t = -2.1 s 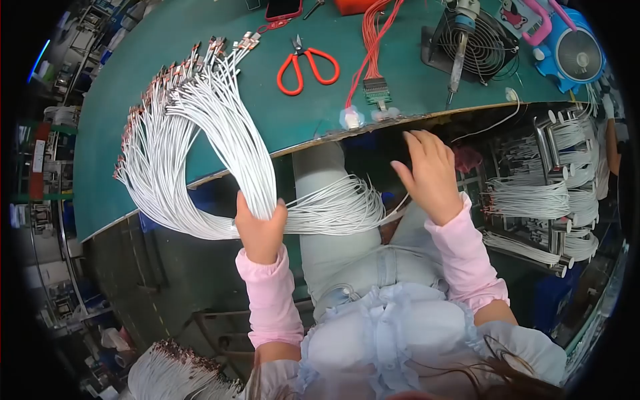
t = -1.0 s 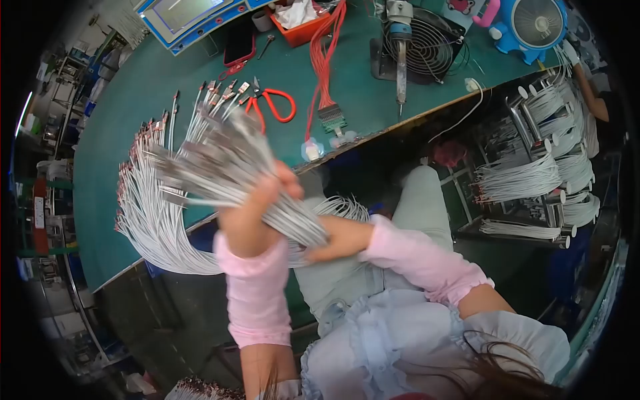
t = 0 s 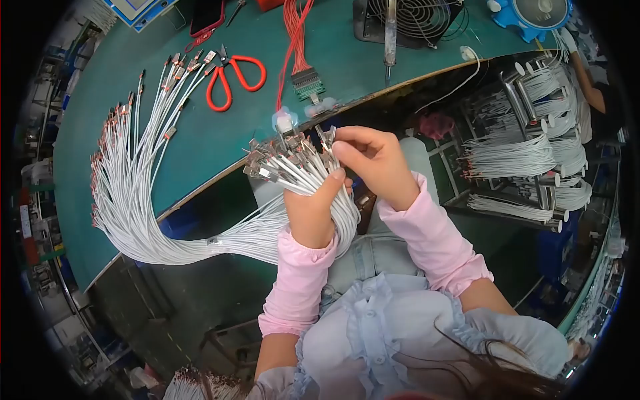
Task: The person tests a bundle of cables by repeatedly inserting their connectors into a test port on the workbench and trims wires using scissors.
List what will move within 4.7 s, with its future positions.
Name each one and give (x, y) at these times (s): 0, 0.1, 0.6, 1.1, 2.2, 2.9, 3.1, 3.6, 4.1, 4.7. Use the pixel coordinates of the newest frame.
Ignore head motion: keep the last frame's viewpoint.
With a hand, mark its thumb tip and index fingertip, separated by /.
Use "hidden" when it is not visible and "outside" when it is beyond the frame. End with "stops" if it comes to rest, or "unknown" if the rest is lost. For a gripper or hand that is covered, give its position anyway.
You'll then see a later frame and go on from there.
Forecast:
bundle of white cables: (308, 180) (308, 180) (289, 181) (290, 181) (294, 177) (295, 186) (286, 185) (288, 178) (314, 187) (317, 189)
left hand: (340, 174)/(330, 157) (339, 172)/(329, 157) (310, 169)/(301, 158) (313, 168)/(302, 156) (316, 166)/(300, 150) (323, 170)/(305, 156) (307, 168)/(292, 155) (309, 169)/(300, 156) (299, 162)/(302, 154) (304, 164)/(307, 157)
right hand: (336, 148)/(331, 137) (335, 146)/(329, 137) (328, 122)/(326, 132) (323, 115)/(324, 128) (325, 117)/(326, 130) (333, 124)/(336, 132) (328, 109)/(326, 129) (329, 119)/(325, 139) (324, 115)/(323, 138) (327, 113)/(325, 132)

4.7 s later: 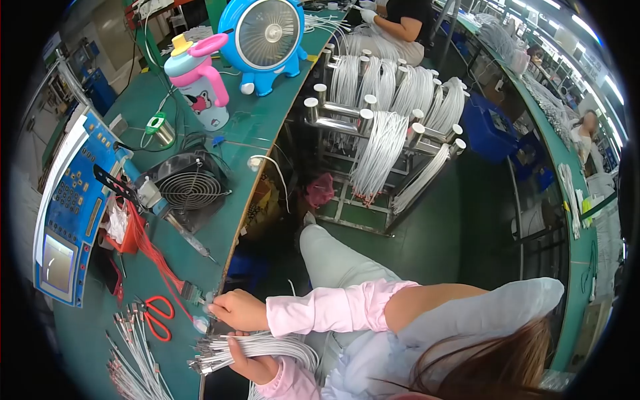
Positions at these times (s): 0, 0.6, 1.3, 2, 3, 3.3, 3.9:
bundle of white cables: (250, 346) (256, 348) (231, 353) (229, 350) (220, 357) (220, 354) (222, 351)
left hand: (228, 341)/(229, 333) (237, 340)/(226, 325) (233, 338)/(223, 333) (233, 337)/(220, 333) (221, 342)/(212, 338) (220, 341)/(213, 336) (222, 337)/(209, 333)
right hand: (209, 307)/(223, 314) (227, 335)/(229, 328) (220, 311)/(231, 316) (212, 307)/(220, 311) (214, 307)/(226, 316) (211, 308)/(223, 317) (210, 324)/(212, 317)

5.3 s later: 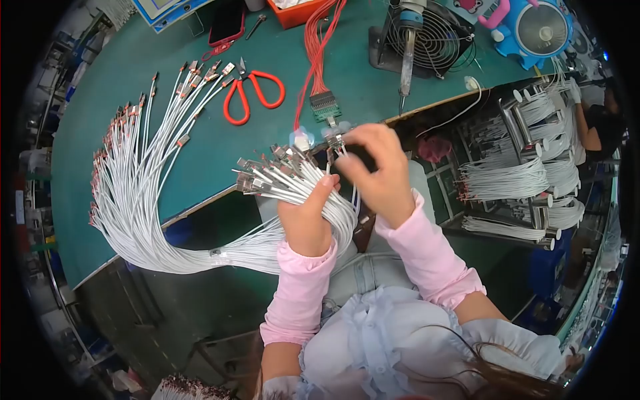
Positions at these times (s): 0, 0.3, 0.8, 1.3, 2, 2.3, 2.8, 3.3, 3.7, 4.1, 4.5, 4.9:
bundle of white cables: (305, 187) (287, 194) (302, 194) (263, 202) (295, 191) (296, 189) (302, 192) (303, 188) (305, 191) (316, 200) (325, 199) (310, 186)
left hand: (325, 178)/(313, 164) (307, 181)/(300, 171) (318, 182)/(312, 174) (281, 186)/(269, 177) (315, 180)/(299, 168) (321, 180)/(310, 170) (330, 184)/(314, 169) (325, 177)/(312, 164) (333, 183)/(321, 168) (347, 193)/(333, 175) (354, 196)/(339, 178) (332, 188)/(322, 171)
right hand: (348, 142)/(350, 141) (353, 137)/(349, 145) (371, 145)/(367, 160) (403, 142)/(395, 149) (343, 141)/(341, 159) (341, 136)/(337, 153) (353, 143)/(352, 149) (344, 139)/(344, 153) (340, 137)/(338, 152) (343, 134)/(340, 148) (359, 168)/(358, 163) (352, 148)/(352, 153)

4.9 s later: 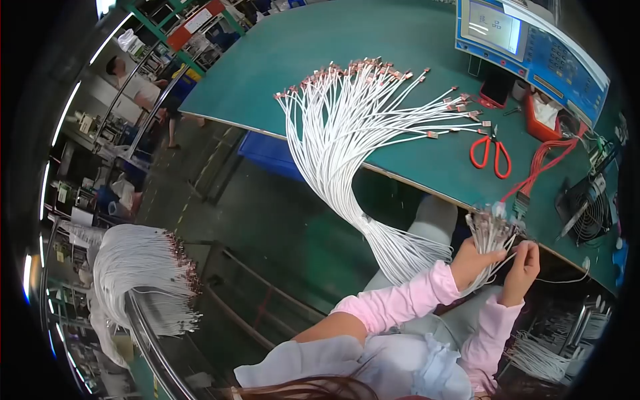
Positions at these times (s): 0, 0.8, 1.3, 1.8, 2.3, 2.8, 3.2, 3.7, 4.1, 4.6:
bundle of white cables: (490, 240) (473, 236) (485, 239) (483, 241) (486, 247) (484, 246) (482, 241) (478, 240) (478, 242) (482, 249)
left hand: (500, 252)/(502, 239) (491, 245)/(490, 237) (498, 245)/(496, 235) (496, 249)/(494, 235) (500, 256)/(499, 239) (498, 255)/(494, 239) (496, 249)/(492, 237) (493, 245)/(490, 234) (493, 245)/(489, 235) (497, 258)/(496, 253)
right hand: (520, 242)/(516, 244) (519, 230)/(514, 243) (529, 244)/(524, 247) (517, 233)/(508, 241) (525, 242)/(523, 243) (517, 246)/(517, 248) (520, 232)/(516, 238) (516, 235)/(505, 245) (520, 232)/(506, 241) (528, 303)/(512, 305)

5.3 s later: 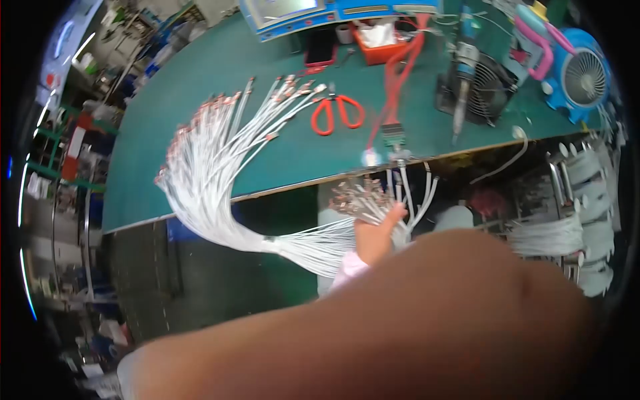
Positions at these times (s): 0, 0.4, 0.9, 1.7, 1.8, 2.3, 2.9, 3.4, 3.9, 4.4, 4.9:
bundle of white cables: (375, 210) (374, 211) (381, 210) (379, 212) (396, 212) (378, 211) (366, 209) (346, 198) (365, 195) (365, 190) (365, 200)
left hand: (399, 207)/(390, 202) (398, 208)/(389, 198) (404, 207)/(396, 198) (401, 219)/(406, 202) (420, 213)/(421, 198) (380, 197)/(379, 186) (364, 194)/(360, 186) (366, 192)/(359, 182) (385, 192)/(376, 180) (387, 187)/(376, 177) (387, 195)/(377, 183)
right hand: (513, 360)/(476, 375) (526, 388)/(497, 399) (516, 398)/outside (478, 249)/(467, 247) (435, 206)/(435, 200) (414, 169)/(415, 173) (440, 183)/(438, 189) (443, 180)/(448, 183) (402, 167)/(400, 180) (402, 162)/(399, 178) (409, 163)/(408, 169)

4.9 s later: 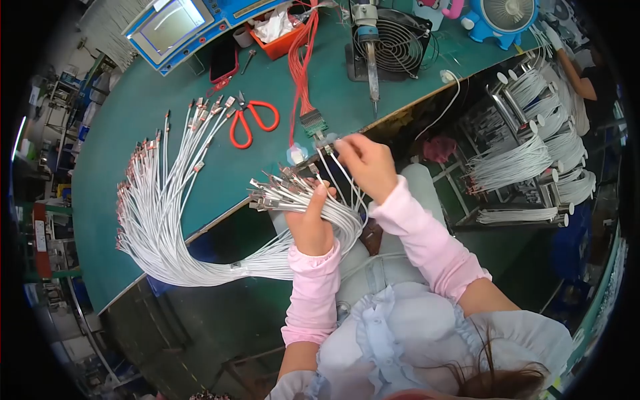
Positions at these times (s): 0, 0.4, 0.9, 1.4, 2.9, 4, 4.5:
right hand: (335, 147)/(337, 153) (339, 145)/(340, 152) (332, 152)/(335, 166) (336, 145)/(340, 153) (324, 157)/(329, 153) (330, 145)/(331, 159) (345, 145)/(343, 150)

